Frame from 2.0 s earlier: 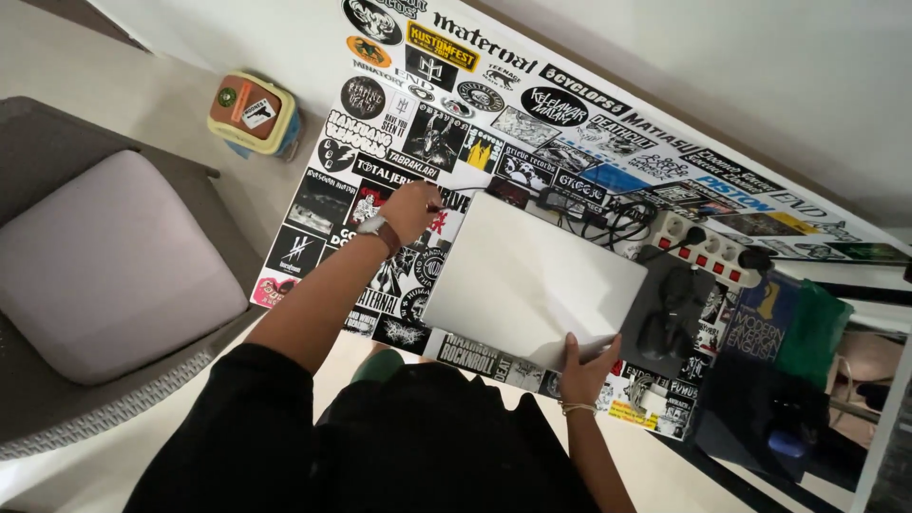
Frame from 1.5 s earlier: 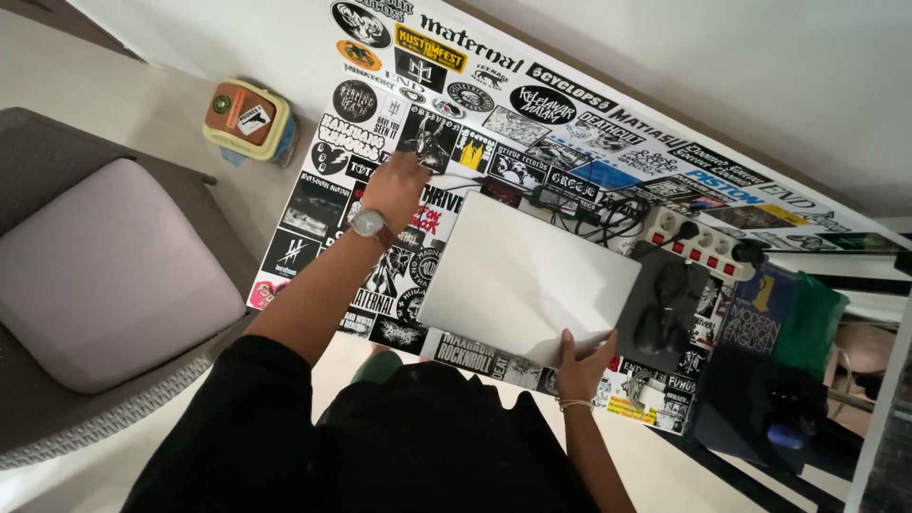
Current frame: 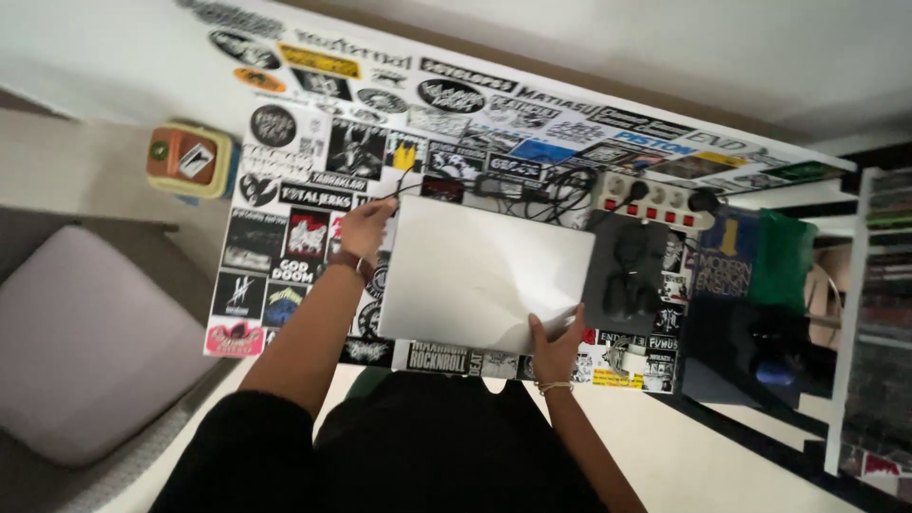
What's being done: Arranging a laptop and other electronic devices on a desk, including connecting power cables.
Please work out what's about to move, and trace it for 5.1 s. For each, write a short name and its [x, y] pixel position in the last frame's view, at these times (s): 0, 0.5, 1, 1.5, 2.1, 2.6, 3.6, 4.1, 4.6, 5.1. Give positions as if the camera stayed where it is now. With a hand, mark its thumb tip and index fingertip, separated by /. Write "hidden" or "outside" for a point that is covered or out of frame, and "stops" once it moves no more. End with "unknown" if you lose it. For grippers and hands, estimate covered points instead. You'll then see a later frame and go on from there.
black laptop charger with cable: [502, 188] [508, 185] [521, 183] [531, 182] [497, 163] stops
left hand: [396, 204]/[392, 205] [474, 181]/[478, 165] [489, 180]/[483, 187] [492, 194]/[500, 188] [536, 326]/[562, 290] [503, 360]/[510, 310] stops
right hand: [533, 316]/[584, 308] [565, 211]/[569, 195] [549, 199]/[540, 196] [550, 194]/[542, 192] [627, 217]/[642, 200] [618, 218]/[638, 203] [625, 217]/[638, 206] [624, 216]/[637, 208] [626, 219]/[638, 208] [609, 206]/[616, 194]

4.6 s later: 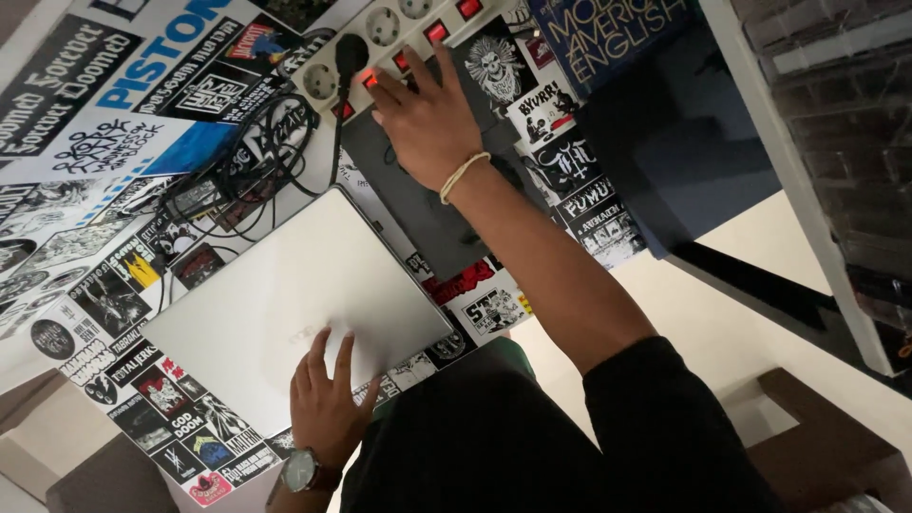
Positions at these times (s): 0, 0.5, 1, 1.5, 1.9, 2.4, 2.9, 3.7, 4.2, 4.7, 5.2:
black laptop charger with cable: [197, 195] [197, 195] [197, 195] [210, 189] [196, 201] [205, 193] [190, 207] [182, 200] [185, 199] [229, 208] [225, 186]
left hand: [379, 376]/[348, 335] [381, 377]/[349, 336] [365, 376]/[329, 331] [179, 296]/[188, 309] [165, 313]/[183, 308] [163, 318]/[173, 308] [136, 332]/[148, 330] [127, 344]/[136, 341] [133, 344]/[140, 334] [156, 374]/[148, 350] [174, 316]/[171, 310]
right hand: [375, 114]/[371, 85] [345, 116]/[324, 102] [337, 155]/[342, 137] [294, 181]/[285, 169] [264, 217]/[245, 227] [237, 216]/[241, 222] [173, 301]/[199, 278] [159, 301]/[179, 265] [165, 298]/[176, 264] [207, 303]/[186, 295] [205, 291]/[196, 273]

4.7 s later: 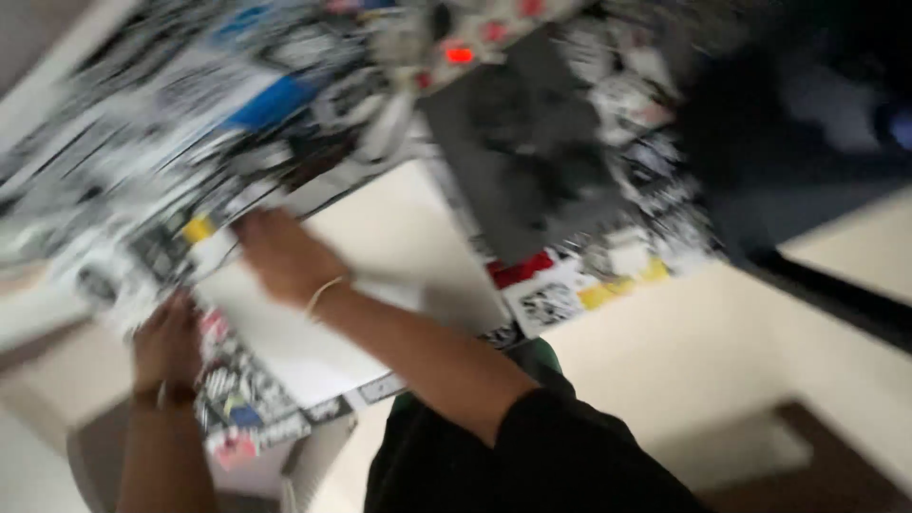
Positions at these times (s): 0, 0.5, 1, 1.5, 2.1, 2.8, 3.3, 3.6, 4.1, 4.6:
silver laptop: [363, 271] [363, 271] [363, 271] [363, 271] [331, 281] [345, 271] stops
black laptop charger with cable: [278, 164] [282, 139] [237, 149] [238, 145] [276, 143] [247, 149] [243, 154] [240, 154] [247, 149] [250, 149]
left hand: [190, 326]/[182, 300] [214, 268]/[210, 262] [198, 271]/[198, 260] [209, 265]/[212, 255] [215, 289]/[219, 280] [208, 317]/[198, 291] [199, 316]/[197, 296] [200, 310]/[196, 300] [194, 288]/[201, 283] [195, 286]/[194, 274]
right hand: [256, 257]/[236, 246] [257, 245]/[250, 224] [249, 237]/[253, 218] [259, 229]/[261, 210] [376, 258]/[372, 215] [380, 261]/[376, 219] stops

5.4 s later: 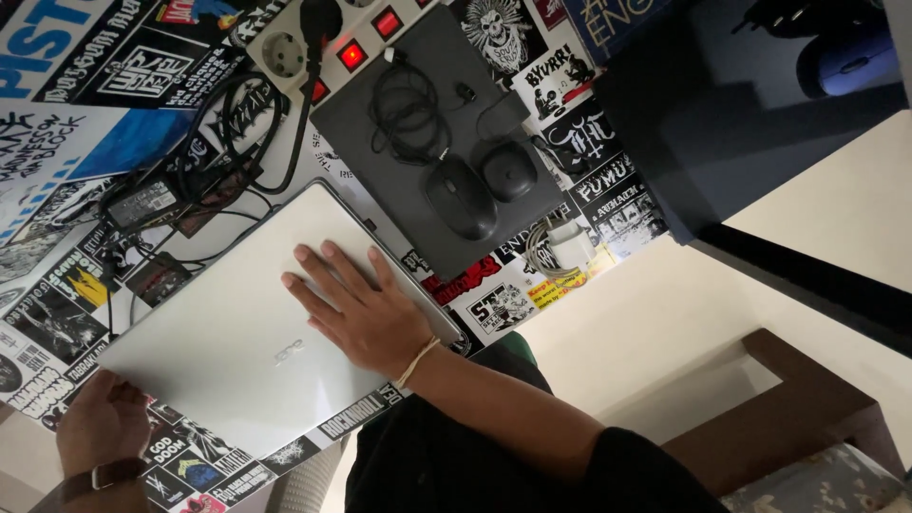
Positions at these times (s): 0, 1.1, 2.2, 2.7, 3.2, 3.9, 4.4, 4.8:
silver laptop: [281, 321] [281, 319] [284, 318] [283, 316] [281, 335] [281, 335] [301, 319] [292, 304]
left hand: [119, 374]/[120, 370] [101, 369]/[117, 368] [110, 377]/[114, 367] [117, 375]/[109, 361] [116, 367]/[121, 359] [216, 419]/[197, 419] [213, 403]/[223, 385] [204, 388]/[217, 371]
right hand: [305, 314]/[285, 276] [306, 313]/[287, 274] [306, 313]/[288, 274] [309, 313]/[288, 275] [339, 186]/[335, 132] [380, 238]/[385, 206] [400, 262]/[413, 224] [384, 253]/[391, 216]

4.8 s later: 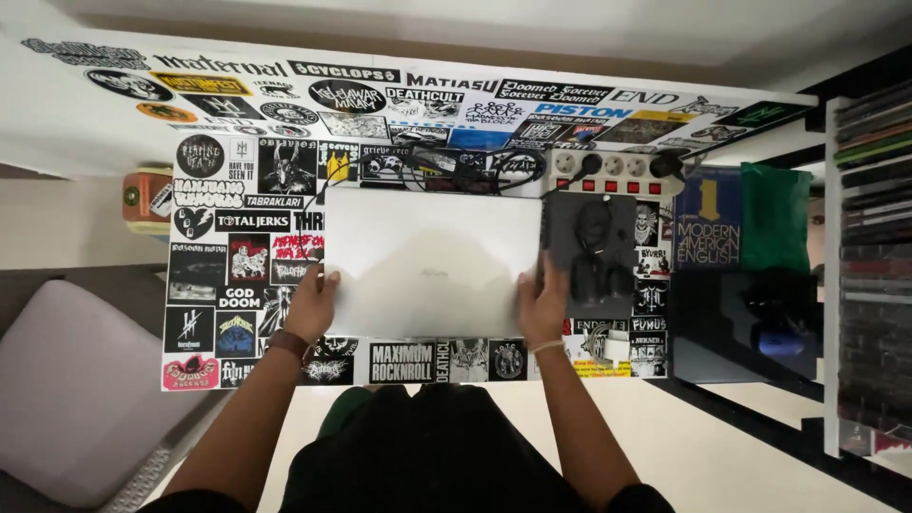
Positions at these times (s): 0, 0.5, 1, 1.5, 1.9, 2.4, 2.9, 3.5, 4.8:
silver laptop: [432, 265] [437, 262] [438, 262] [437, 259] [438, 256] [425, 236] [426, 223] [438, 221] hidden
left hand: [336, 271]/[332, 270] [354, 311]/[323, 289] [377, 349]/[325, 307] [361, 360]/[304, 310] [373, 378]/[349, 325] [364, 381]/[341, 311] [363, 376]/[341, 311] [506, 423]/[529, 388] outside
right hand: [528, 274]/[538, 259] [440, 341]/[433, 330] [415, 344]/[403, 345] [426, 350]/[414, 357] [435, 350]/[422, 355] [466, 138]/[467, 130] [468, 90]/[461, 87] [588, 486]/[599, 475] outside

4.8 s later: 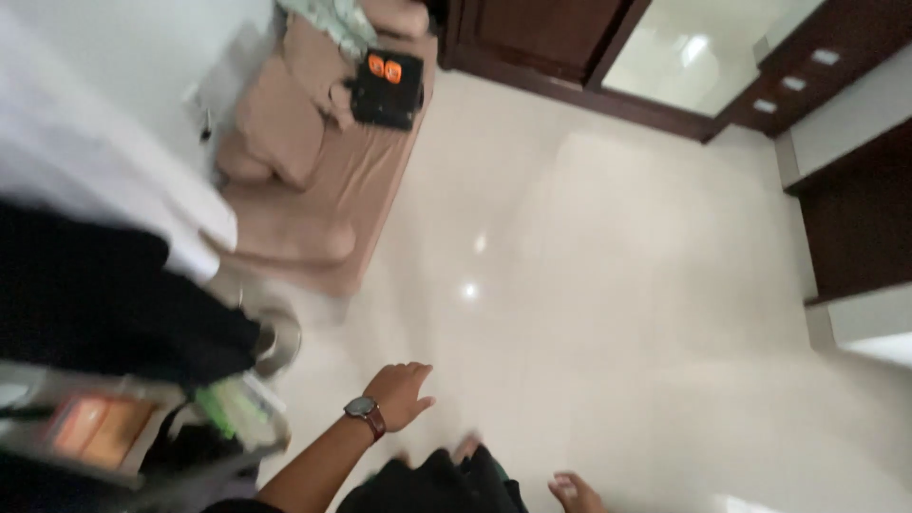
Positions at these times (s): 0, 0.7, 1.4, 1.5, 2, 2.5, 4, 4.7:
pair of orange and black mini speakers: [385, 68] [385, 68] [385, 68] [385, 68] [385, 68] [393, 79] [394, 90] [379, 82]
black cable with plug: hidden [349, 85] [349, 85] [349, 85] [349, 85] [349, 85] [349, 85] [333, 103]
left hand: [432, 397]/[429, 365] [423, 201]/[408, 198] [378, 98]/[371, 112] [380, 89]/[377, 110] [365, 111]/[372, 138] [373, 123]/[372, 141] [371, 128]/[375, 151] [329, 125]/[332, 120]
right hand: [547, 479]/[552, 473] [524, 185]/[525, 186] [451, 52]/[453, 60] [439, 55]/[441, 56] [392, 68]/[399, 74] [395, 70]/[394, 74] [393, 78]/[395, 81] [337, 53]/[337, 54]

